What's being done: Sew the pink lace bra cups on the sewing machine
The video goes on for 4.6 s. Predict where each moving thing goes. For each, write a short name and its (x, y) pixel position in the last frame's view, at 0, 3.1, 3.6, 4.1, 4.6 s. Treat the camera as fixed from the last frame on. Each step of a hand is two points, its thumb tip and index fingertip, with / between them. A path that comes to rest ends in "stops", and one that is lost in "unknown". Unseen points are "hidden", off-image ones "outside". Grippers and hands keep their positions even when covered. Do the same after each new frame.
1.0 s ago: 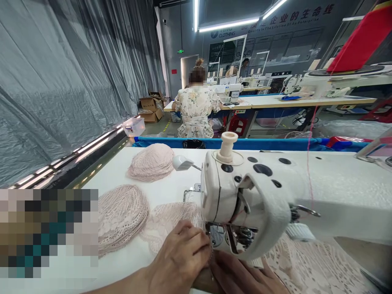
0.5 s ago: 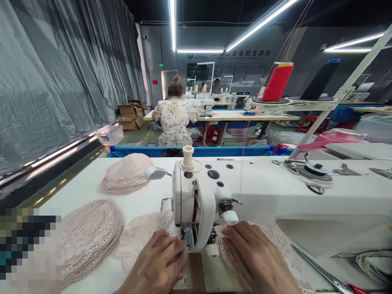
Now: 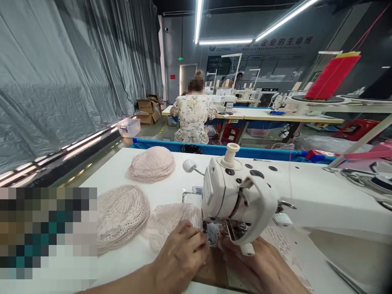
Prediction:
left hand: (212, 251)/(208, 254) (202, 241)/(203, 256) (202, 241)/(202, 256) (201, 243)/(203, 256) (205, 249)/(206, 254)

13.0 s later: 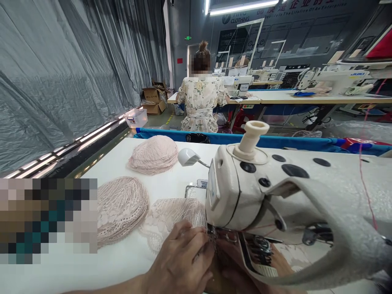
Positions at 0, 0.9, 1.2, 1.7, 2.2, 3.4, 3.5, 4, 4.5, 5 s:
left hand: (206, 255)/(211, 263) (209, 257)/(210, 263) (208, 257)/(209, 263) (209, 256)/(212, 259) (219, 266)/(212, 263) (219, 259)/(210, 267) (220, 260)/(208, 267) (225, 264)/(210, 263) (212, 254)/(208, 267) (210, 254)/(208, 267)
right hand: (239, 264)/(221, 248) (233, 264)/(216, 248) (231, 264)/(220, 250) (229, 263)/(217, 249) (231, 264)/(219, 244) (233, 263)/(219, 248) (233, 262)/(219, 248) (229, 264)/(213, 253) (232, 265)/(214, 252) (233, 264)/(221, 246)

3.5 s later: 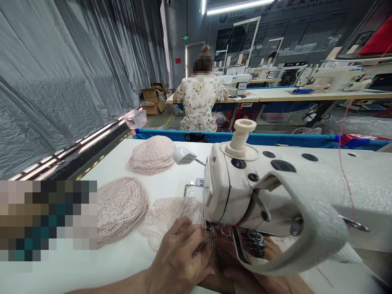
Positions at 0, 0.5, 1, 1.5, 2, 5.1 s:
pink lace bra cup: (171, 218) (171, 218) (172, 218) (173, 218) (172, 218) (218, 289)
left hand: (218, 256)/(206, 262) (223, 259)/(208, 259) (210, 249)/(207, 262) (208, 250)/(206, 262) (212, 254)/(206, 262) (194, 271)/(215, 260)
right hand: (231, 258)/(217, 245) (227, 260)/(211, 250) (230, 260)/(213, 249) (232, 260)/(220, 243) (233, 262)/(216, 239) (240, 252)/(235, 253)

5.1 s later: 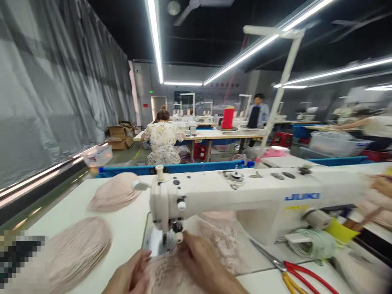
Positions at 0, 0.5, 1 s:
pink lace bra cup: (167, 276) (159, 278) (168, 262)
left hand: (149, 264)/(163, 251) (147, 264)/(150, 270) (156, 261)/(162, 259)
right hand: (184, 247)/(181, 251) (175, 255)/(174, 255) (178, 244)/(180, 250)

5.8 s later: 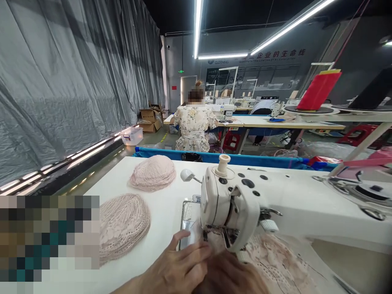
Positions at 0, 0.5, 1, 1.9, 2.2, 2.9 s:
pink lace bra cup: (214, 247) outside outside outside outside outside
left hand: (202, 272)/(204, 272) outside (197, 293)/outside outside outside (199, 275)/(208, 275)

